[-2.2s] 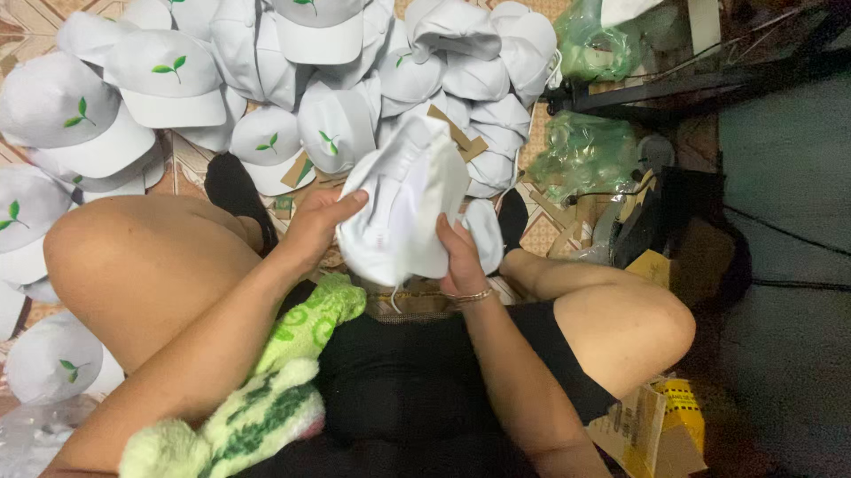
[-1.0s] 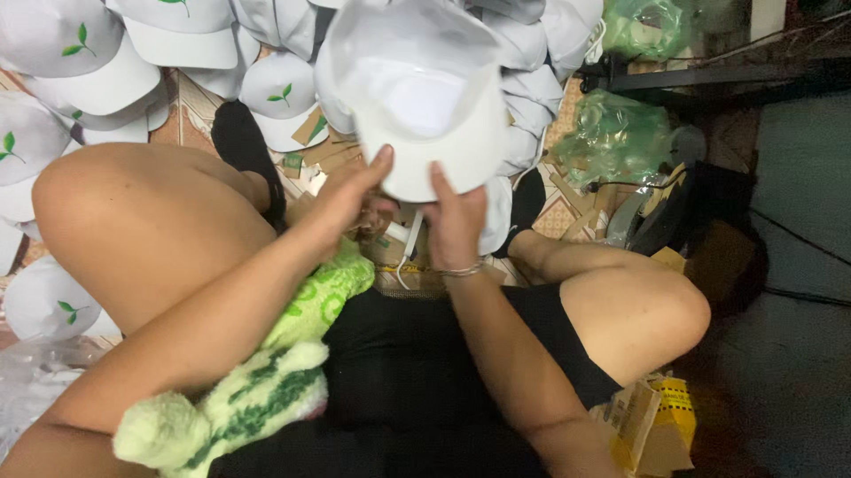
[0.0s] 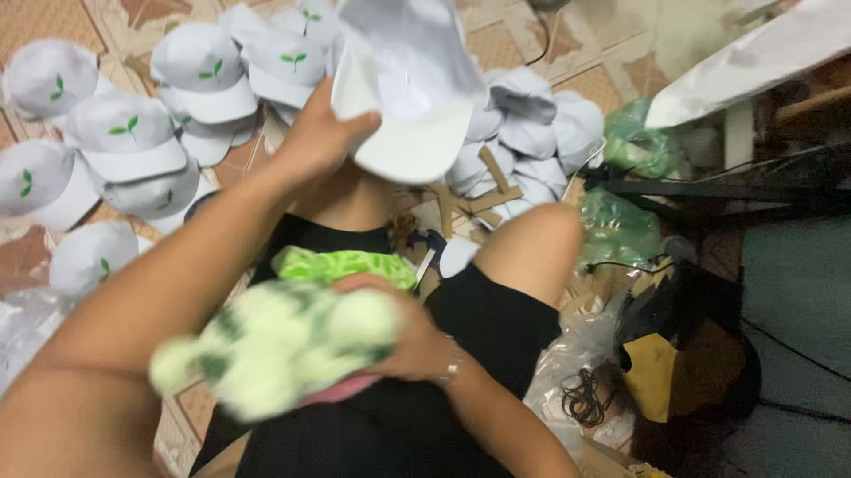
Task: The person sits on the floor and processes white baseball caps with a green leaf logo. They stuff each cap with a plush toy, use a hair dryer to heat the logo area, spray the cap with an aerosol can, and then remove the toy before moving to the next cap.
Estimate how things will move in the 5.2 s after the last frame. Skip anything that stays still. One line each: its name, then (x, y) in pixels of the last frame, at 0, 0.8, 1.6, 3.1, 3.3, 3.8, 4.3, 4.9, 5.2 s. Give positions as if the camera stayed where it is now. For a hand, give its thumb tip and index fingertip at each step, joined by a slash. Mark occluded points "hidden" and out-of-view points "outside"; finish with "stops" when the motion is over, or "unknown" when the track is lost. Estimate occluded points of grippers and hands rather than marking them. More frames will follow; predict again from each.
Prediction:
white baseball cap with green leaf logo: (406, 90) (391, 293) (346, 165) (384, 300) (386, 302) (392, 301) (357, 291) (363, 227) (322, 88)
watermelon plush toy: (282, 348) (449, 259) (386, 108) (460, 267) (465, 270) (465, 276) (449, 295) (458, 216) (391, 76)
green patterned cloth: (343, 268) hidden (371, 272) (401, 314) (409, 305) (415, 262) (374, 306) (398, 203) (339, 80)
left hand: (380, 114)/(368, 80) (375, 275)/(377, 259) (315, 154)/(308, 139) (364, 288)/(362, 275) (368, 321)/(361, 315) (369, 360)/(373, 358) (331, 302)/(347, 286) (332, 257)/(356, 235) (320, 107)/(316, 87)
right hand: (339, 374)/(334, 297) (453, 284)/(466, 248) (384, 297)/(407, 259) (388, 286)/(384, 270) (415, 362)/(432, 314) (397, 314)/(390, 305) (373, 360)/(372, 333) (432, 276)/(422, 262) (485, 175)/(486, 163)

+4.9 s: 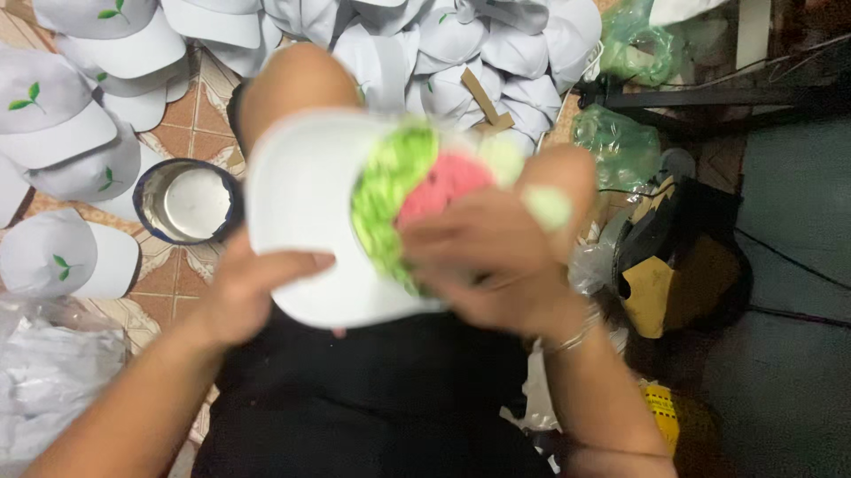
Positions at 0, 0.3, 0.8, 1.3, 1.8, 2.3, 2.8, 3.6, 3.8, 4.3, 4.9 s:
white baseball cap with green leaf logo: (346, 219) (260, 36) (273, 43) (405, 240) (382, 300) (389, 315) (408, 251) (432, 237) (421, 239) (381, 251) (415, 271)
watermelon plush toy: (459, 193) (349, 9) (339, 14) (483, 217) (485, 248) (502, 262) (484, 245) hidden hidden hidden hidden
green patterned cloth: (388, 197) (281, 23) (277, 19) (430, 209) hidden hidden hidden hidden hidden hidden hidden
brown patterned cloth: hidden (363, 179) (364, 187) (819, 419) (457, 317) (445, 326) (497, 313) hidden hidden hidden hidden
left hand: (315, 264)/(339, 227) (263, 65)/(252, 35) (281, 80)/(294, 68) (390, 267)/(396, 219) (362, 287)/(373, 264) (360, 303)/(370, 260) (418, 346)/(423, 261) (453, 381)/(486, 342) (449, 375)/(476, 336) (416, 355)/(421, 310) (410, 352)/(422, 269)
right hand: (438, 270)/(425, 260) (473, 118)/(472, 103) (382, 187)/(376, 184) (613, 238)/(627, 178) (400, 310)/(409, 265) (403, 313)/(417, 263) (384, 285)/(389, 272) (439, 275)/(448, 233) (434, 277)/(433, 244) (395, 302)/(396, 287) (413, 333)/(415, 318)

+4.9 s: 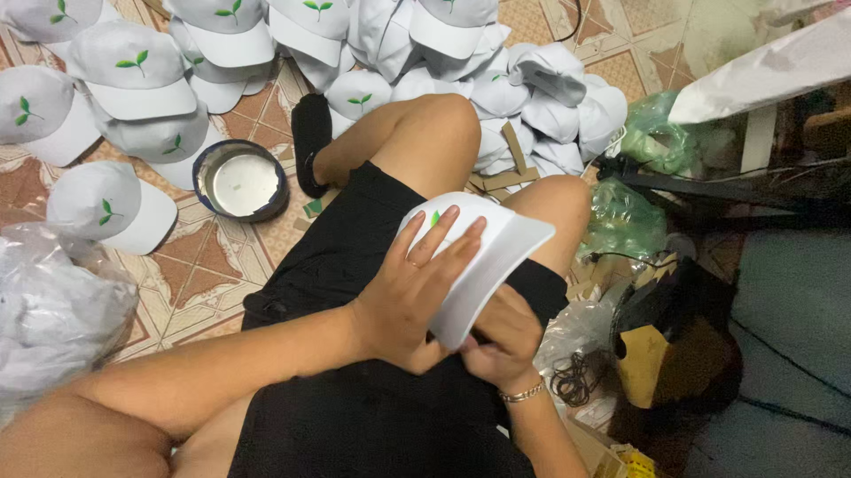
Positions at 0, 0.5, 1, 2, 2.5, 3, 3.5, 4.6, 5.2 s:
white baseball cap with green leaf logo: (468, 259) (450, 253) (456, 305) (516, 235) (505, 199) (489, 196) (477, 259) (467, 43) outside
watermelon plush toy: hidden hidden hidden (475, 314) (454, 299) (455, 291) (384, 233) (417, 2) outside
brown patterned cloth: hidden hidden hidden (506, 264) (515, 231) (497, 227) hidden hidden hidden
white handheld dryer (steamer): hidden hidden hidden hidden hidden hidden hidden (385, 228) (469, 205)
left hand: (450, 329)/(482, 252) (437, 321)/(480, 255) (425, 325)/(428, 241) (460, 261)/(469, 235) (454, 234)/(451, 225) (435, 232)/(439, 217) (452, 233)/(429, 190) (427, 29)/(447, 21) outside
right hand: (450, 318)/(456, 304) (416, 278)/(437, 258) (475, 303)/(526, 255) (524, 278)/(539, 251) (462, 243)/(467, 228) (455, 269)/(472, 248) (495, 252)/(530, 215) (397, 250)/(404, 236) (451, 225)/(474, 199)

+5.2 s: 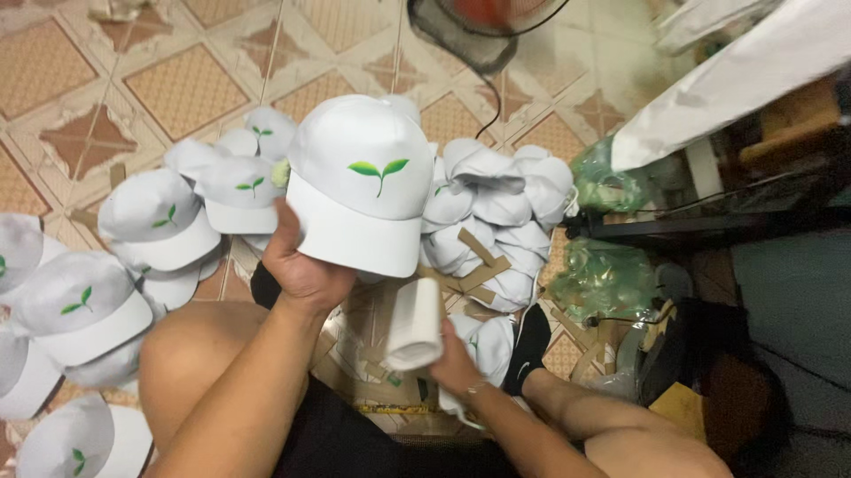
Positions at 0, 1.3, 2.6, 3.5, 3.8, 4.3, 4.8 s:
white baseball cap with green leaf logo: (359, 183) (420, 211) (415, 205) (414, 222) (414, 224) (415, 233) (417, 235)
watermelon plush toy: (281, 174) hidden (356, 189) (361, 190) (362, 190) (374, 187) (378, 181)
white handheld dryer (steamer): (419, 332) (509, 280) (524, 268) (518, 262) (532, 252) (540, 247) (545, 252)
left hand: (285, 208)/(327, 168) (373, 252)/(402, 208) (369, 254)/(400, 212) (364, 252)/(400, 213) (358, 257)/(401, 220) stops
right hand: (406, 363)/(423, 322) (487, 291)/(486, 292) (493, 276)/(494, 283) (490, 277)/(490, 283) (504, 262)/(506, 271) (521, 267)/(521, 261) (524, 277)/(533, 265)

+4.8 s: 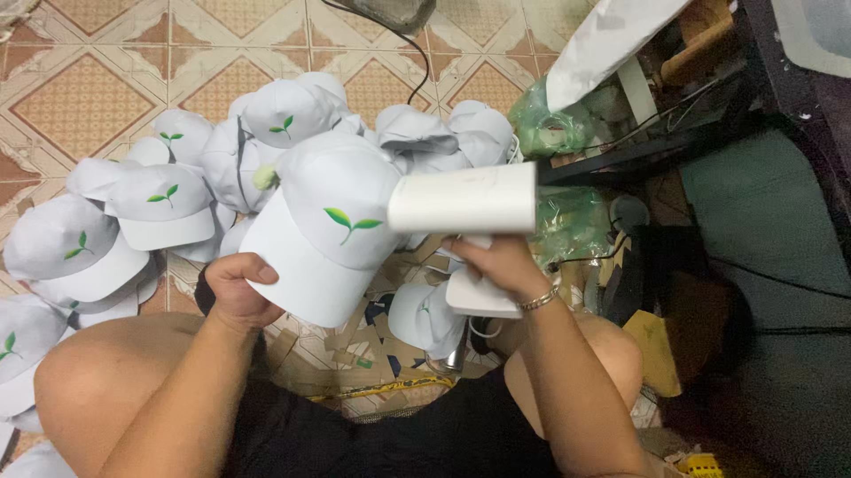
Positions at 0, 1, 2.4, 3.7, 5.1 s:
white baseball cap with green leaf logo: (326, 226) (334, 226) (343, 239) (332, 198) (325, 208)
watermelon plush toy: (266, 178) (290, 205) (296, 208) (277, 154) (270, 150)
white handheld dryer (steamer): (465, 215) (415, 236) (423, 225) (447, 219) (468, 209)
left hand: (261, 270)/(309, 220) (328, 283)/(342, 247) (327, 298)/(340, 262) (303, 283)/(323, 239) (270, 287)/(307, 231)
right hand: (449, 245)/(458, 230) (414, 278)/(425, 237) (417, 258)/(417, 232) (434, 243)/(437, 238) (452, 238)/(456, 233)

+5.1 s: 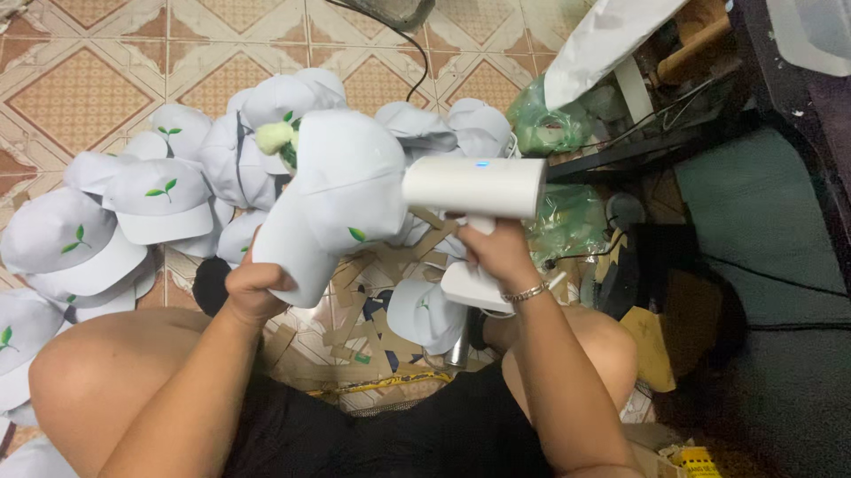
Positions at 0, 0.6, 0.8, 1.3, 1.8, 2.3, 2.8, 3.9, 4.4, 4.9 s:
white baseball cap with green leaf logo: (332, 199) (326, 210) (325, 209) (315, 198) (316, 192) (311, 191) (307, 184) (390, 186) stops
watermelon plush toy: (279, 141) hidden hidden hidden hidden hidden hidden (351, 133) (351, 147) (353, 143)
white handheld dryer (steamer): (473, 203) (472, 223) (474, 218) (446, 237) (459, 223) (445, 240) (454, 238) (494, 214) (464, 235) (469, 209)
left hand: (277, 277)/(314, 222) (245, 259)/(290, 191) (239, 256)/(288, 191) (237, 247)/(283, 191) (234, 247)/(279, 191) (229, 248)/(275, 190) (226, 253)/(278, 199) (339, 271)/(361, 229) (331, 280)/(359, 232) (325, 275)/(353, 227)
right hand: (458, 231)/(462, 226) (456, 243)/(461, 233) (454, 247)/(459, 247) (434, 255)/(438, 236) (433, 249)/(434, 261) (425, 264)/(424, 265) (426, 261)/(423, 260) (471, 242)/(474, 242) (452, 247)/(462, 226) (457, 239)/(464, 235)

